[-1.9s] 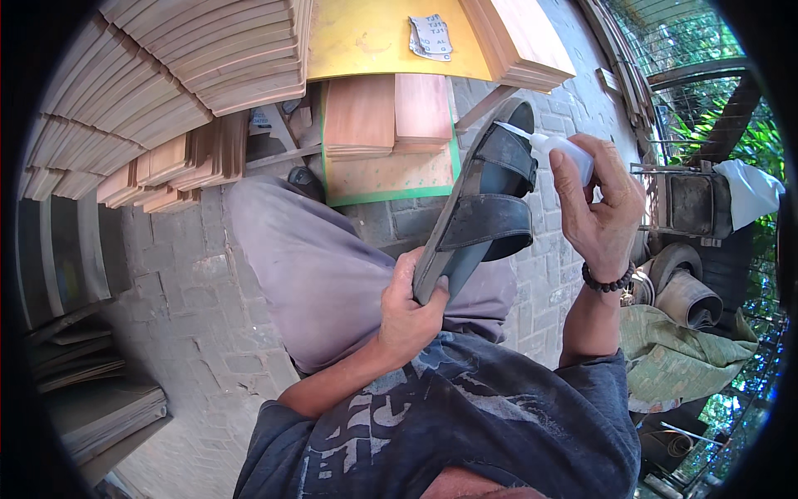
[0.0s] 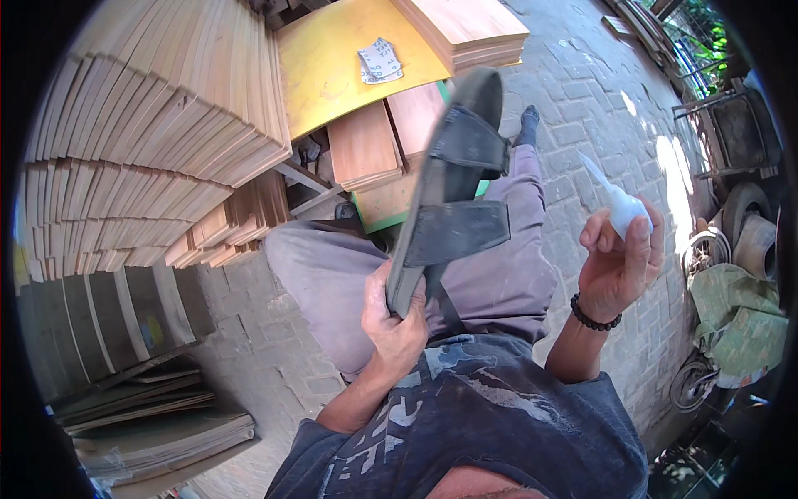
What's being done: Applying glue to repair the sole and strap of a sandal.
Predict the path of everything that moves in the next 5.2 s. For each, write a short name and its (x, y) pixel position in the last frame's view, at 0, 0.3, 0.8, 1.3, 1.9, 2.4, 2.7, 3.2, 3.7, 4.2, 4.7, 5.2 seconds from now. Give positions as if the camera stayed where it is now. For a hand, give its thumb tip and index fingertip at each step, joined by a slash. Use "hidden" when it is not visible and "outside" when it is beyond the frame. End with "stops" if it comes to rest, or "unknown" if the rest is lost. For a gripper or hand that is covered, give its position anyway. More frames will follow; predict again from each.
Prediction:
black two-strap sandal: (446, 190) (436, 195) (401, 190) (403, 200) (408, 208) (411, 210) (415, 218) (427, 225) stops
small white glue bottle with long nozzle: (625, 210) (616, 203) (586, 193) (574, 193) (578, 200) (578, 203) (584, 196) (575, 199) (576, 202) (586, 193) (571, 204) (576, 202)
left hand: (417, 281)/(398, 260) (381, 288)/(368, 258) (353, 298)/(334, 272) (349, 296)/(334, 270) (352, 286)/(347, 271) (353, 288)/(353, 279) (352, 295)/(353, 286) (358, 298)/(360, 288) stops
right hand: (646, 221)/(627, 193) (639, 214)/(622, 190) (590, 200)/(599, 168) (578, 202)/(590, 164) (568, 214)/(589, 175) (567, 223)/(587, 163) (579, 216)/(591, 148) (569, 238)/(580, 161) (571, 248)/(579, 162) (576, 229)/(589, 156) (562, 239)/(573, 170) (571, 238)/(576, 167)

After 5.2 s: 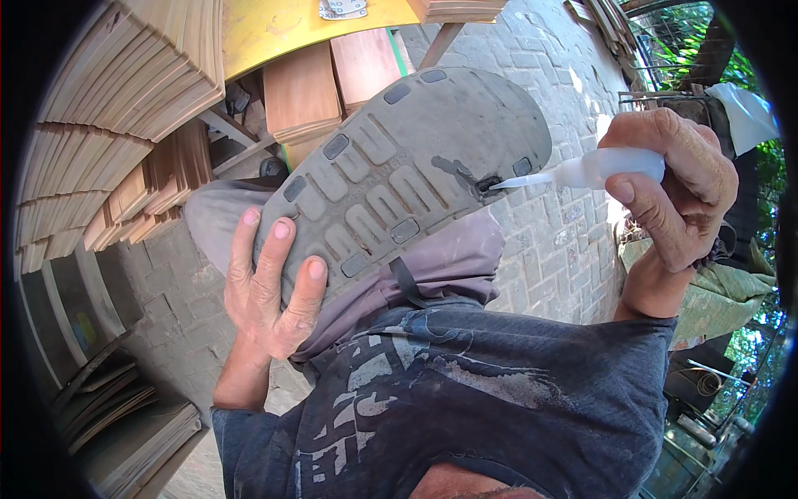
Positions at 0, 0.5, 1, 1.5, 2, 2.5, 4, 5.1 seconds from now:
small white glue bottle with long nozzle: (608, 168) (608, 168) (604, 171) (638, 158) (632, 159) (631, 158) (635, 159) (630, 178)
left hand: (313, 267)/(321, 255) (315, 268)/(324, 256) (315, 267)/(325, 255) (307, 275)/(310, 258) (308, 277)/(302, 254) (311, 277)/(302, 250) (318, 278)/(305, 255) (332, 266)/(335, 251)
right hand: (605, 205)/(607, 134) (605, 207)/(604, 133) (606, 196)/(605, 132) (645, 163)/(645, 134) (629, 169)/(636, 136) (627, 169)/(633, 134) (634, 170)/(637, 138) (659, 197)/(633, 154)

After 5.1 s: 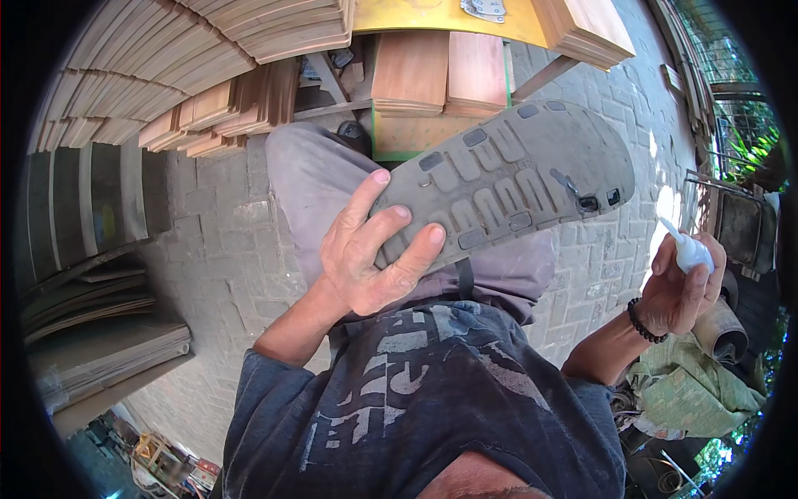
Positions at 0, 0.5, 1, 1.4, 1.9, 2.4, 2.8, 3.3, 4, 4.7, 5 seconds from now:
black two-strap sandal: (505, 181) (503, 184) (501, 198) (498, 167) (506, 118) (520, 120) (515, 114) (515, 118) (517, 123) (524, 151) (535, 178)
small white glue bottle with long nozzle: (690, 252) (683, 260) (663, 267) (672, 273) (662, 277) (660, 277) (650, 277) (648, 271) (647, 271) (704, 221) (699, 208)
left hand: (420, 242)/(439, 229) (422, 244)/(444, 232) (437, 244)/(462, 240) (409, 214)/(418, 185) (463, 205)/(450, 163) (480, 221)/(466, 162) (474, 224)/(442, 167) (461, 231)/(433, 183) (455, 236)/(429, 182) (452, 248)/(439, 188) (458, 252)/(458, 194)
right hand: (708, 275)/(697, 233) (699, 283)/(688, 238) (682, 289)/(674, 244) (689, 296)/(680, 247) (681, 300)/(668, 257) (678, 296)/(665, 257) (667, 294)/(655, 257) (670, 287)/(654, 252) (666, 288)/(653, 251) (721, 253)/(704, 202) (710, 238)/(705, 188)

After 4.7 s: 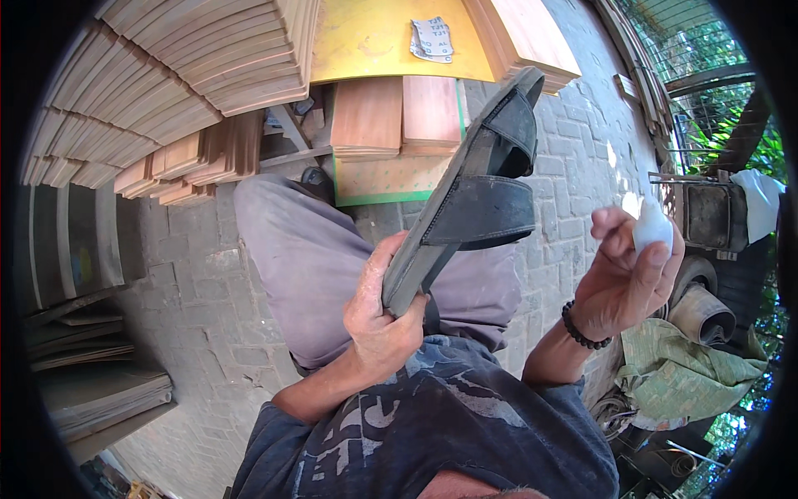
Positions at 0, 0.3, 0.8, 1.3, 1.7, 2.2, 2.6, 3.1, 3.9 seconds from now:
black two-strap sandal: (471, 190) (482, 215) (460, 213) (459, 215) (462, 228) (477, 241) (483, 243) (479, 261) (474, 265)
small white glue bottle with long nozzle: (652, 228) (644, 218) (585, 216) (593, 187) (571, 170) (581, 174) (591, 166) (581, 168) (571, 145)
left hand: (412, 288)/(394, 234) (417, 290)/(411, 238) (407, 285)/(403, 230) (406, 286)/(400, 230) (402, 296)/(403, 239) (411, 302)/(414, 243) (417, 306)/(423, 251) (430, 242)/(471, 247) (421, 280)/(474, 247)
right hand: (672, 255)/(651, 210) (657, 244)/(650, 197) (587, 224)/(596, 206) (600, 193)/(595, 172) (585, 176)/(570, 159) (603, 179)/(577, 159) (614, 164)/(589, 162) (605, 165)/(576, 152) (596, 143)/(564, 137)

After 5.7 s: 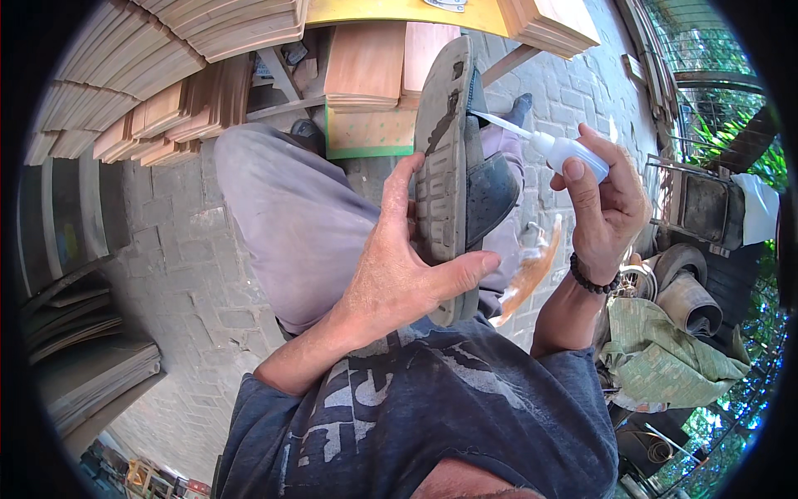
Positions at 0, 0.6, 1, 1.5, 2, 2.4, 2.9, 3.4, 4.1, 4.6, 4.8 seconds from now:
black two-strap sandal: (456, 181) (457, 184) (457, 188) (456, 189) (452, 187) (447, 177) (448, 184) (481, 143) (503, 141) (494, 140) (494, 140)
small white glue bottle with long nozzle: (570, 156) (590, 153) (587, 152) (585, 150) (582, 139) (576, 128) (568, 130) (582, 112) (622, 119) (596, 109) (591, 112)
left hand: (497, 263)/(421, 163) (495, 264)/(424, 165) (491, 267)/(425, 167) (487, 267)/(424, 168) (479, 264)/(412, 167) (475, 257)/(408, 157) (467, 257)/(410, 164) (499, 234)/(445, 134) (501, 233)/(489, 131) (502, 237)/(472, 127) (502, 233)/(467, 127)
right hand: (566, 158)/(573, 141) (586, 158)/(594, 139) (582, 158)/(591, 136) (582, 157)/(589, 136) (579, 146)/(586, 120) (562, 139)/(569, 111) (532, 135)/(548, 114) (549, 120)/(561, 90) (595, 119)/(607, 94) (568, 120)/(576, 89) (562, 118)/(570, 93)

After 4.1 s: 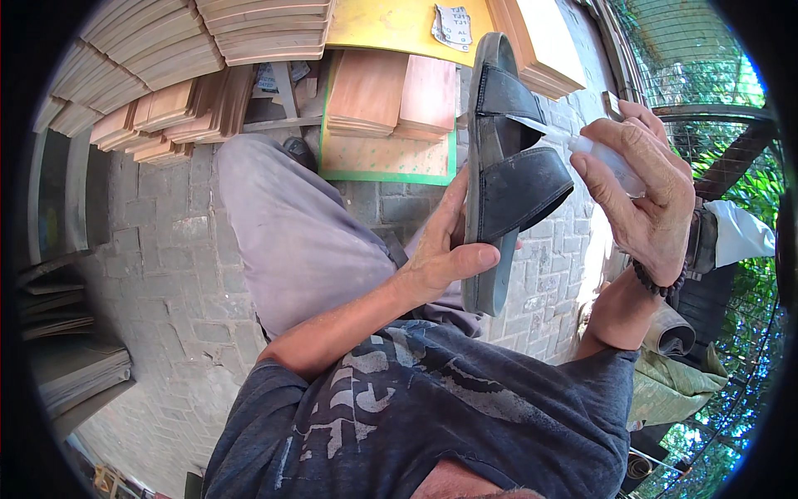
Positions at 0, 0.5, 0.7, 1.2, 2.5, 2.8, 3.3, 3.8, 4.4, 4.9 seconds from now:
black two-strap sandal: (501, 175) (493, 173) (493, 173) (493, 175) (493, 183) (490, 184) (464, 201) (398, 154) (425, 154) (463, 205)
small white glue bottle with long nozzle: (603, 161) (583, 153) (579, 155) (581, 155) (584, 125) (593, 128) (615, 162) (602, 197) (527, 166) (524, 142)
left hand: (500, 252)/(486, 165) (500, 256)/(472, 161) (499, 252)/(467, 160) (500, 253)/(467, 163) (496, 265)/(464, 171) (484, 265)/(464, 175) (411, 264)/(450, 211) (405, 225)/(368, 164) (426, 225)/(396, 153) (439, 281)/(442, 196)
right hand: (582, 161)/(593, 141) (560, 161)/(569, 136) (556, 159)/(564, 139) (556, 163)/(565, 139) (554, 121)/(567, 102) (563, 129)/(571, 98) (586, 169)/(601, 140) (579, 195)/(591, 177) (519, 165)/(527, 151) (513, 142)/(522, 128)

